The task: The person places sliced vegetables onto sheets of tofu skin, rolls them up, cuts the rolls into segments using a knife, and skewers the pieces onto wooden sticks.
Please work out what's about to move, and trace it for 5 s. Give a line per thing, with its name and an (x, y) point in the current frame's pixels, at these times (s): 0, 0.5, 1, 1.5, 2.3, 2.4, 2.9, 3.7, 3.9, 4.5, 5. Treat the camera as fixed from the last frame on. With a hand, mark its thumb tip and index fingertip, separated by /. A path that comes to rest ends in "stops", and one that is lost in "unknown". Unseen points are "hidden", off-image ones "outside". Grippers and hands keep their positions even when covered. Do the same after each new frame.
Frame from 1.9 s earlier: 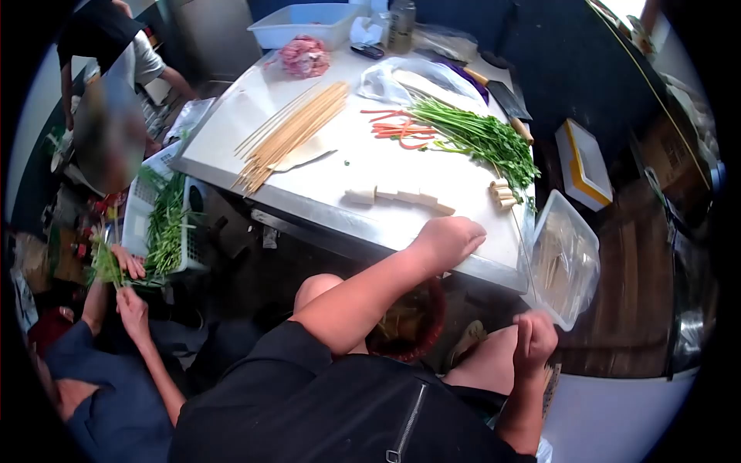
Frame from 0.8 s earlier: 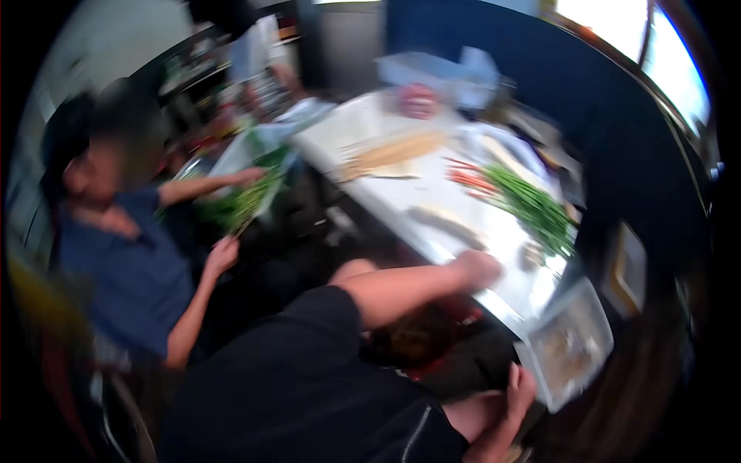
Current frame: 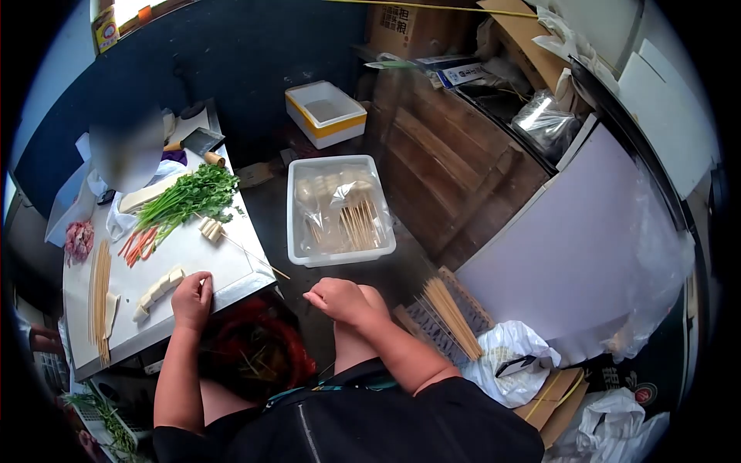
right hand: (307, 296)/(318, 297) (307, 297)/(317, 298) (338, 286)/(345, 289) (343, 281)/(348, 282) (519, 132)/(515, 122) (520, 132)/(515, 123) (520, 123)/(521, 122) (494, 105)/(486, 102) (498, 104)/(493, 99) (504, 111)/(503, 109) (505, 110)/(500, 107)

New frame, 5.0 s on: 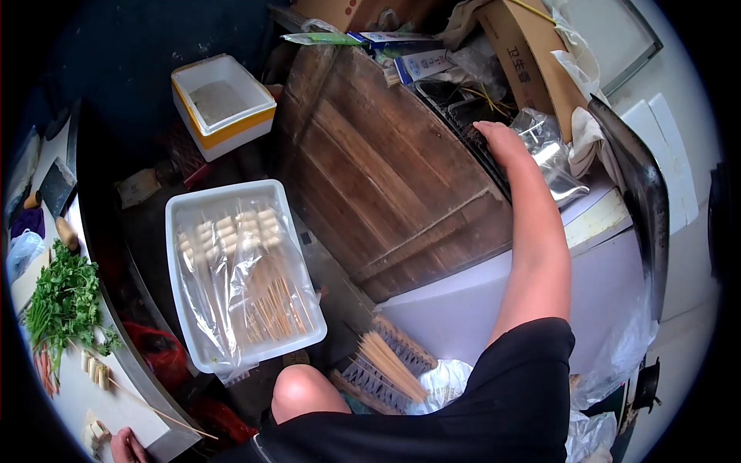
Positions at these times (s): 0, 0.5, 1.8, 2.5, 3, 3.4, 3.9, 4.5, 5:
bundle of metal skewers: hidden hidden (484, 121) (474, 122) (487, 118) (483, 118) (493, 128) (502, 138) (515, 136)
left hand: (133, 438)/(127, 429) (132, 439)/(127, 429) (132, 438)/(127, 429) (134, 438)/(128, 429) (133, 437)/(127, 429) (132, 438)/(127, 429) (133, 438)/(126, 428) (302, 461)/outside (343, 396)/(366, 387)
right hand: (485, 133)/(476, 125) (490, 135)/(487, 133) (481, 117)/(480, 110) (481, 123)/(467, 112) (484, 117)/(487, 109) (480, 118)/(479, 104) (487, 123)/(488, 116) (498, 131)/(498, 126) (508, 130)/(510, 125)

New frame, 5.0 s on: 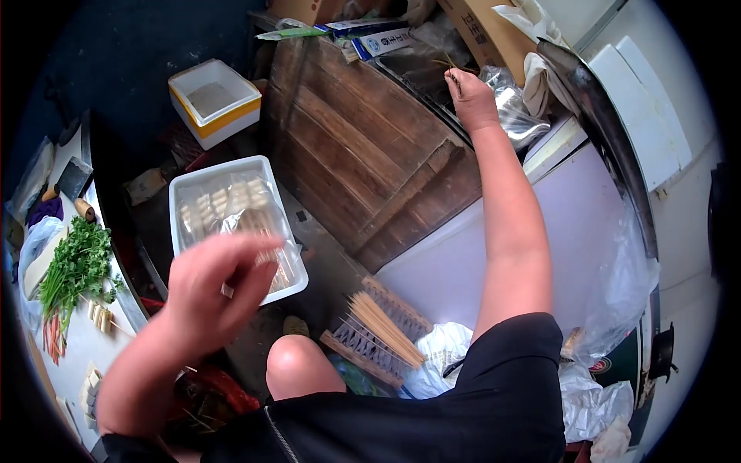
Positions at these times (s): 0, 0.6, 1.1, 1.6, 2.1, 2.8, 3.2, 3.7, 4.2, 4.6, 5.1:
bundle of metal skewers: (455, 81) (445, 97) (444, 94) (468, 88) (467, 96) (288, 306) (181, 409) hidden hidden hidden (50, 336)
left hand: (266, 263)/(277, 245) (417, 147)/(397, 78) (389, 130)/(379, 97) (382, 121)/(384, 120) (368, 117)/(369, 118) (302, 375)/(331, 324) (218, 414)/(247, 414) (104, 431)/(121, 446) unknown
right hand: (446, 76)/(448, 73) (439, 95)/(438, 87) (439, 91)/(438, 85) (455, 84)/(459, 76) (463, 106)/(455, 90) (326, 394)/(310, 396) (251, 462)/(230, 458) outside unknown

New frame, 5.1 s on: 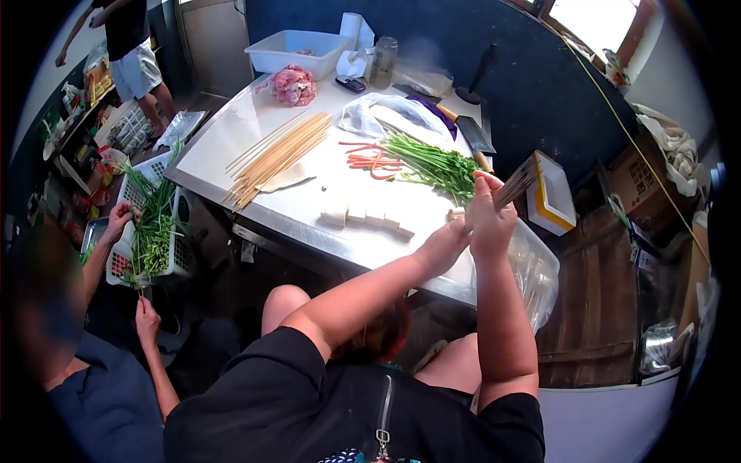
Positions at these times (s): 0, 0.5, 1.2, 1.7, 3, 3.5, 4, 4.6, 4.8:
bundle of metal skewers: (500, 199) (512, 222) (210, 148) (233, 151) hidden hidden hidden (227, 150) (227, 150)
left hand: (473, 236)/(478, 217) (461, 243)/(462, 229) (187, 162)/(185, 163) (204, 148)/(209, 146) (320, 274)/(335, 270) (426, 318)/(441, 315) (449, 316)/(463, 313) (427, 323)/(442, 319) (415, 226)/(426, 219)
right hand: (477, 181)/(478, 173) (489, 209)/(487, 183) (405, 328)/(404, 320) (405, 328)/(405, 322) (534, 339)/(541, 332) (619, 294)/(634, 278) (624, 309)/(638, 290) (566, 283)/(571, 272) (485, 268)/(488, 256)

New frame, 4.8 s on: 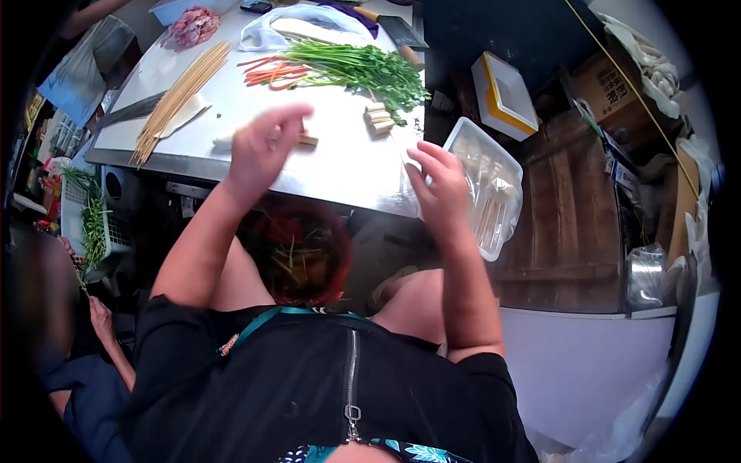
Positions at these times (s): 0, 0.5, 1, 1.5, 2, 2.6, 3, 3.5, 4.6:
tofu skin roll piece: (308, 141) (308, 133) (340, 78) (325, 143) (328, 158) (333, 158) (325, 172) (332, 154) (331, 138)
left hand: (295, 124)/(307, 113) (237, 91)/(237, 75) (214, 86)/(216, 73) (322, 140)/(327, 125) (318, 167)/(321, 159) (324, 163)/(322, 156) (323, 176)/(321, 169) (325, 161)/(322, 148) (329, 151)/(331, 139)
right hand: (410, 168)/(411, 152) (311, 144)/(313, 131) (342, 82)/(348, 79) (339, 163)/(331, 150) (332, 169)/(332, 144) (338, 164)/(340, 158) (333, 180)/(337, 168) (336, 162)/(336, 152) (395, 170)/(402, 156)

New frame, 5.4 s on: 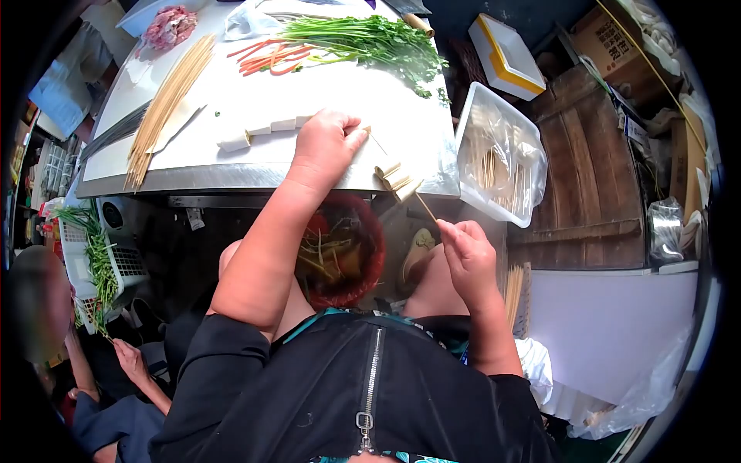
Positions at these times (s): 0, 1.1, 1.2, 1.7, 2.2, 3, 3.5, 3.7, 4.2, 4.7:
wooden skewer with tofu rolls: (405, 191) (394, 185) (385, 193) (383, 257) (364, 242) (332, 229) (370, 256) (383, 274) (390, 294) (414, 318)
tofu skin roll piece: (364, 130) (386, 150) (393, 166) (390, 232) (353, 226) (303, 228) (340, 246) (357, 264) (359, 297) (390, 324)
single wooden skewer: hidden hidden hidden hidden (511, 313) (394, 306) (393, 302) (399, 310) (405, 344) (422, 367)
left hand: (363, 134)/(356, 125) (376, 139)/(397, 139) (377, 152)/(399, 153) (393, 225)/(410, 215) (375, 247)/(381, 212) (320, 237)/(326, 206) (380, 275)/(375, 230) (392, 294)/(392, 240) (374, 305)/(394, 254) (411, 338)/(434, 293)
right hand: (445, 239)/(442, 223) (426, 254)/(426, 236) (446, 274)/(452, 257) (495, 319)/(497, 322) (522, 303)/(521, 294) (429, 331)/(424, 315) (434, 340)/(431, 324) (438, 346)/(436, 333) (441, 357)/(439, 345) (444, 369)/(443, 357)

